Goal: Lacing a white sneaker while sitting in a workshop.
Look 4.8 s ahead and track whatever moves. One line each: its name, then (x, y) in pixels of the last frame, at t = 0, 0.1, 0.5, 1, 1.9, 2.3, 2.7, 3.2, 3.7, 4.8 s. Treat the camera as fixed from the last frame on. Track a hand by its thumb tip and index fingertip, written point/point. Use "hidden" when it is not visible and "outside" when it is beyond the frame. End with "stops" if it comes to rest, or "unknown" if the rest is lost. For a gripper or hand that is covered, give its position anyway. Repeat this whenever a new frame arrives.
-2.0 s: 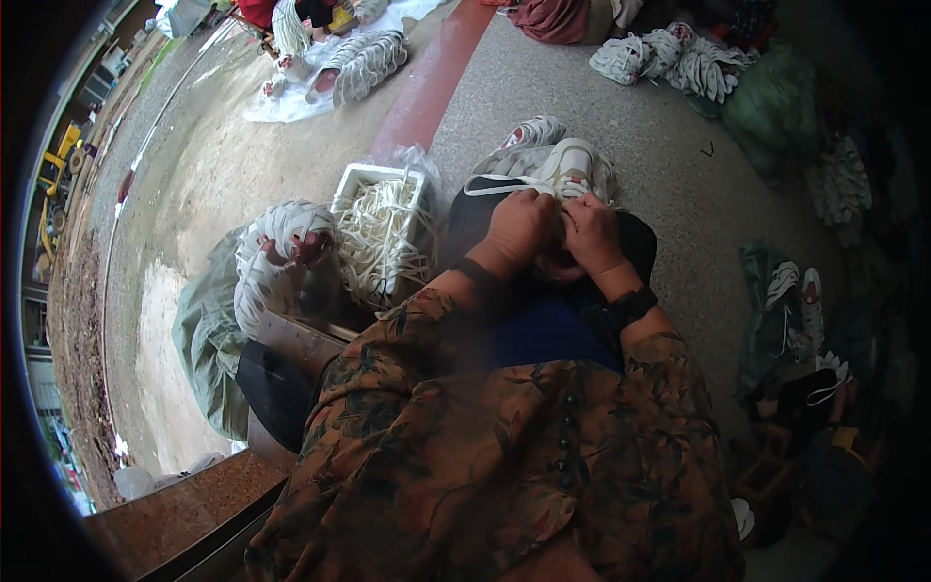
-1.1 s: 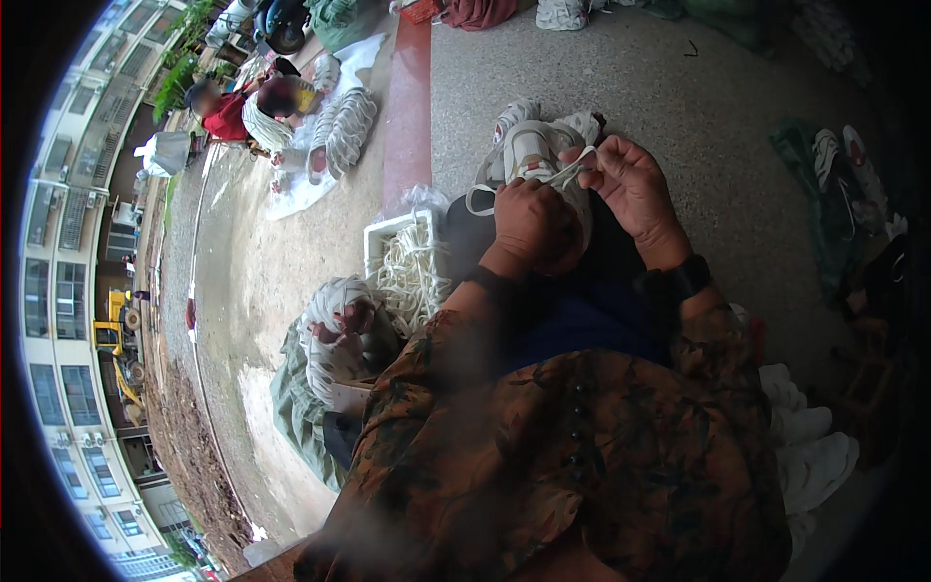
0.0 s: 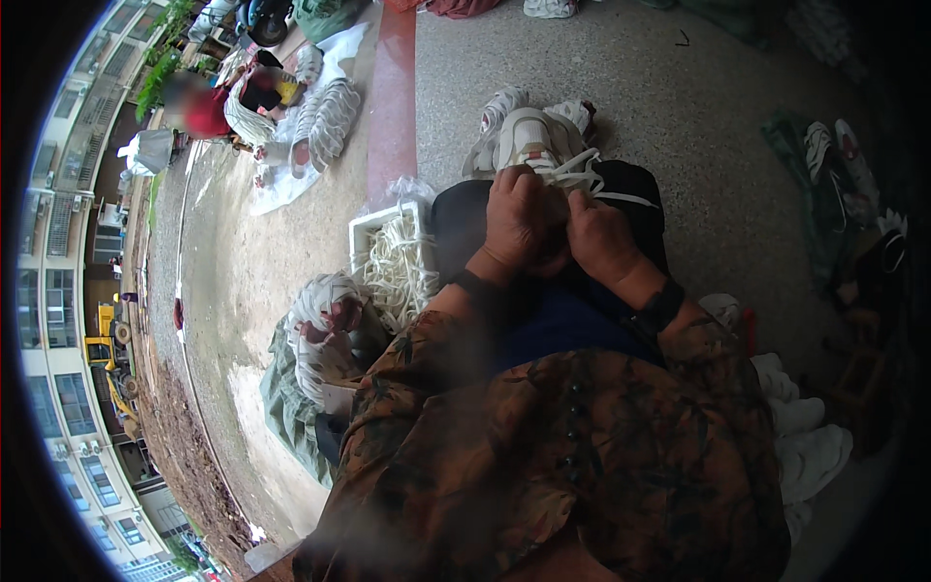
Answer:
white shoelace: (567, 175) (572, 183) (562, 180) (555, 179) (552, 183) (558, 181) (561, 179) (562, 178) (551, 195) (542, 203)
left hand: (545, 201)/(538, 190) (548, 210)/(540, 193) (545, 211)/(536, 195) (548, 201)/(549, 191) (358, 225)/(364, 228) (544, 213)/(539, 204) (546, 208)/(544, 201) (537, 221)/(533, 212) (503, 251)/(505, 246) (445, 256)/(438, 238)
right hand: (572, 218)/(573, 208) (575, 222)/(574, 213) (576, 223)/(580, 212) (569, 183)/(568, 175) (560, 219)/(570, 217) (567, 216)/(570, 213) (565, 215)/(568, 212) (562, 223)/(567, 214) (550, 240)/(562, 231) (585, 197)/(584, 176)

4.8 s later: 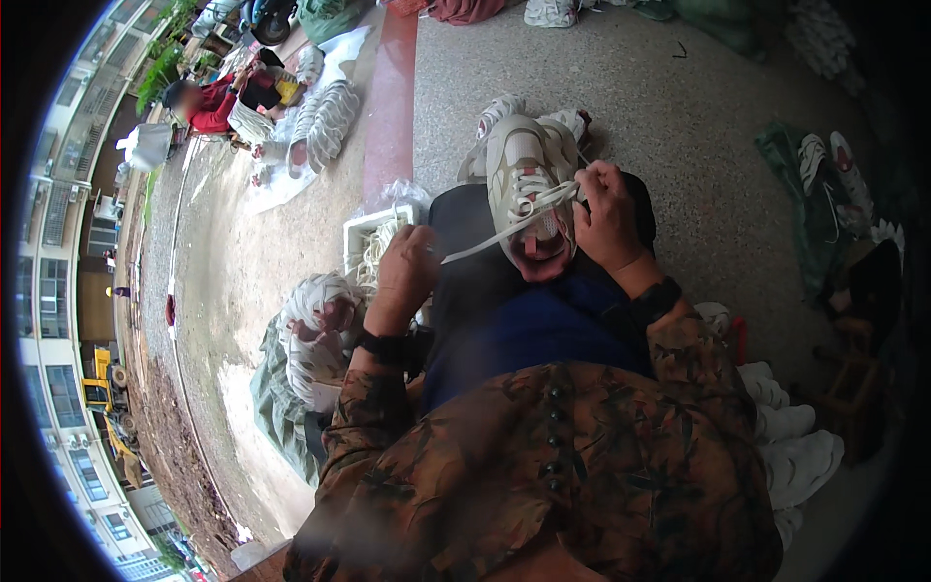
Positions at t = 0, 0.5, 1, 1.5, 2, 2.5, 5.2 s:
left hand: (438, 258)/(432, 240) (516, 211)/(504, 199) (499, 197)/(496, 202) (500, 182)/(494, 184) (452, 244)/(451, 241) (357, 283)/(359, 285) (511, 283)/(504, 283)
right hand: (577, 204)/(576, 182) (580, 201)/(583, 204) (606, 212)/(618, 213) (686, 214)/(693, 220) (746, 173)/(751, 176) (570, 204)/(573, 208) (561, 219)/(568, 217)

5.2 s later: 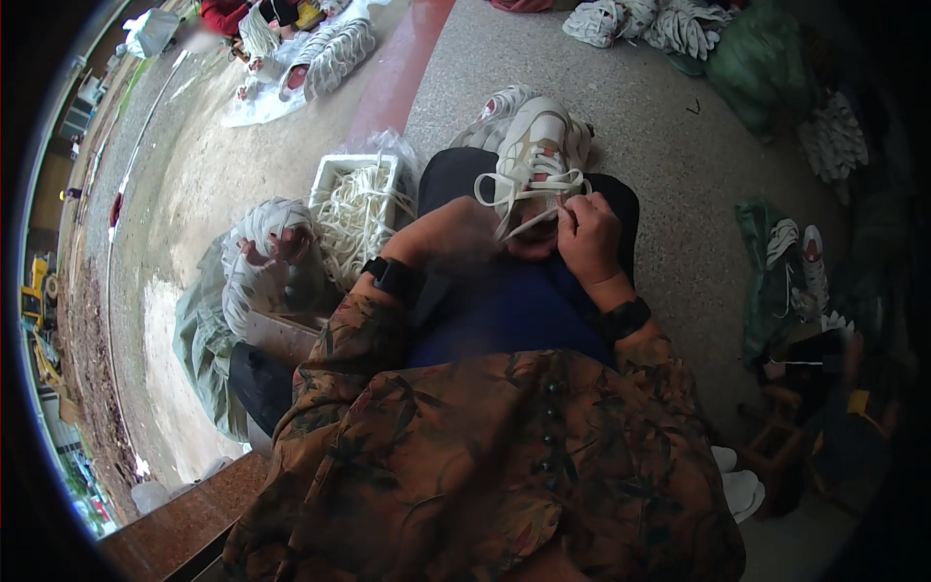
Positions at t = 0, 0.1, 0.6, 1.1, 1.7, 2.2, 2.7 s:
white shoelace: (535, 188) (531, 185) (529, 185) (541, 177) (533, 175) (533, 172) (541, 170)
left hand: (498, 253)/(490, 252) (476, 180)/(478, 185) (513, 201)/(511, 201) (522, 188)/(513, 184) (508, 198)/(508, 194) (495, 191)/(497, 180) (507, 173)/(494, 164)
right hand: (563, 208)/(570, 208) (549, 207)/(554, 205) (534, 210)/(527, 213) (528, 209)/(517, 198) (514, 202)/(503, 195) (511, 233)/(513, 231) (520, 242)/(517, 231)

